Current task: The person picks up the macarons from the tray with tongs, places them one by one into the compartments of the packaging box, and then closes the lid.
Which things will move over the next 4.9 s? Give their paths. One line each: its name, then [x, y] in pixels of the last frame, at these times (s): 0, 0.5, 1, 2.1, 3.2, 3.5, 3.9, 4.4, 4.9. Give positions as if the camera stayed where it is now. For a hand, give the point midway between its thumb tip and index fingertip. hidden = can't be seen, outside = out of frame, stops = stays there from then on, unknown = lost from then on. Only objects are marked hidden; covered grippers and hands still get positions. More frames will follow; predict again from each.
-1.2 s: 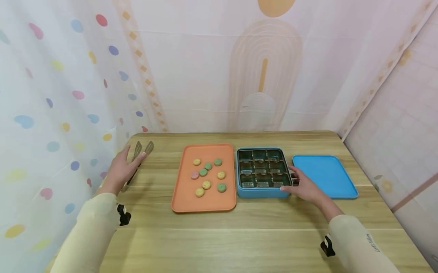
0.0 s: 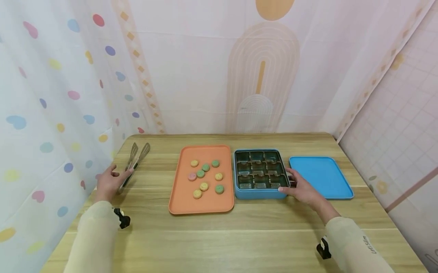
metal tongs: [133, 165] [133, 165] [133, 164] [132, 163] [143, 152] [147, 151] [153, 150] [157, 152] [161, 156]
left hand: [114, 166] [116, 171] [120, 174] [118, 173] [128, 164] [133, 161] [138, 161] [139, 161] [142, 166]

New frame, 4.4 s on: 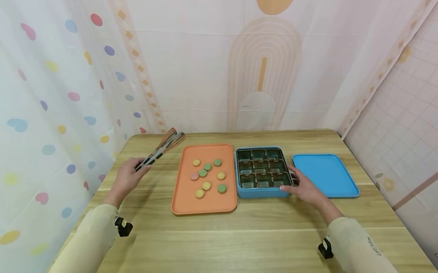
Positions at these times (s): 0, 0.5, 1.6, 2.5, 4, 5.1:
metal tongs: [159, 152] [163, 156] [164, 171] [168, 188] [171, 198] [179, 188]
yellow macaron: [200, 193] [200, 193] [200, 193] [200, 193] [200, 193] [205, 182]
left hand: [141, 162] [143, 166] [144, 178] [145, 194] [147, 204] [155, 194]

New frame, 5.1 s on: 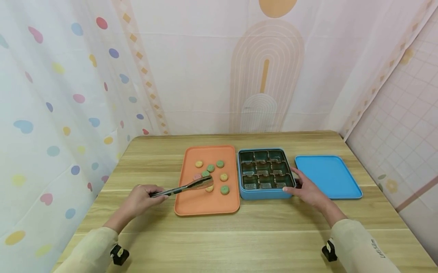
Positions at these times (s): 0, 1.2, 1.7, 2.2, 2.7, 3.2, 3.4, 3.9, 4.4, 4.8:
metal tongs: [181, 189] [224, 179] [224, 179] [207, 178] [182, 187] [183, 192] [183, 193] [182, 192] [188, 186] [204, 176]
yellow macaron: [207, 183] [249, 178] [248, 186] stops
yellow macaron: [209, 189] [209, 189] [209, 189] [209, 189] [209, 189] [209, 189] [209, 189] [207, 186] [212, 179] [227, 171]
left hand: [158, 195] [200, 186] [201, 185] [185, 184] [159, 193] [160, 199] [160, 199] [160, 199] [165, 193] [180, 184]

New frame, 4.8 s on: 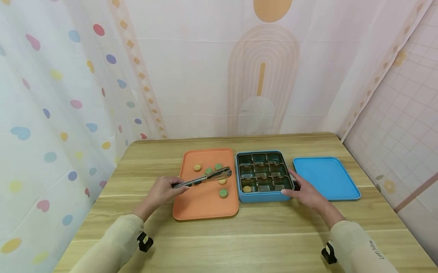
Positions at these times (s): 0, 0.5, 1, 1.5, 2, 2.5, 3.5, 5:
metal tongs: [202, 179] [225, 176] [239, 181] [237, 177] [211, 174] [196, 187] [196, 197] [227, 175]
yellow macaron: [226, 174] [249, 172] [264, 179] [265, 190] stops
green macaron: [223, 193] [223, 193] [223, 193] [223, 193] [223, 193] [223, 193] [223, 193] [251, 170]
left hand: [178, 188] [202, 183] [216, 186] [213, 184] [189, 183] [173, 194] [174, 204] [203, 182]

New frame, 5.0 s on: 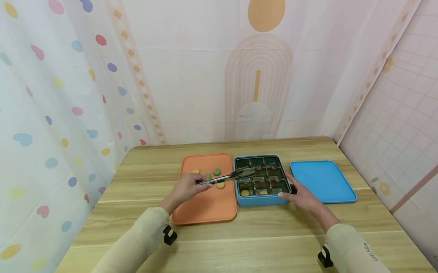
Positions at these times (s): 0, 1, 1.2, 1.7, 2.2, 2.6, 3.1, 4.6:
metal tongs: [225, 178] [251, 173] [246, 170] [225, 165] [206, 168] [198, 179] [195, 185] [195, 189]
green macaron: [248, 173] [277, 191] stops
left hand: [202, 186] [228, 182] [224, 179] [203, 173] [186, 177] [178, 187] [174, 192] [173, 196]

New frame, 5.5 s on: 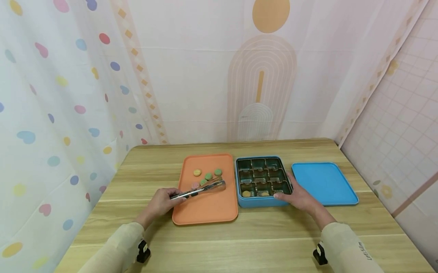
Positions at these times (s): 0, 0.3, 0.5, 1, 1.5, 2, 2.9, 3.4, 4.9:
metal tongs: [198, 190] [198, 190] [197, 189] [202, 180] [218, 174] [222, 175] [206, 171] [189, 173] [168, 194]
yellow macaron: [220, 184] [220, 183] [220, 181] [224, 172] [240, 168] [247, 181] stops
left hand: [176, 198] [175, 198] [175, 197] [180, 189] [195, 183] [199, 182] [186, 181] [169, 183] [148, 201]

